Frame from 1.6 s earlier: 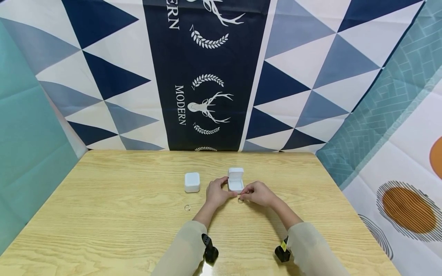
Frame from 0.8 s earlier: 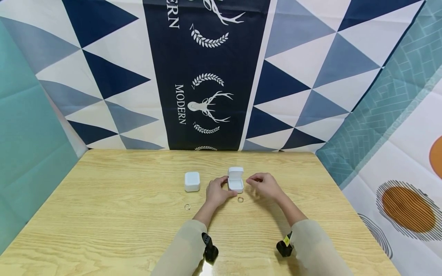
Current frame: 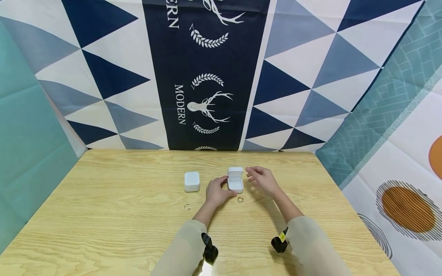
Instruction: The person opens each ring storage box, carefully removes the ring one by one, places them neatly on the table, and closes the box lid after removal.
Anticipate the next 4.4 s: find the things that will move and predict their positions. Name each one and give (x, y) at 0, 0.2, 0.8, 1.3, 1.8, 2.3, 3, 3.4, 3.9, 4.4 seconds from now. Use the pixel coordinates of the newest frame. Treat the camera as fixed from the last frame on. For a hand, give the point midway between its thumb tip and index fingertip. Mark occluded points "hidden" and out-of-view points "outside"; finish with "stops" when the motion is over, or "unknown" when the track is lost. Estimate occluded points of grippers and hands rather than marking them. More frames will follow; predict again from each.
right hand: (254, 169) (253, 167) (249, 167) (247, 167) (246, 168) (245, 168) (246, 170) stops

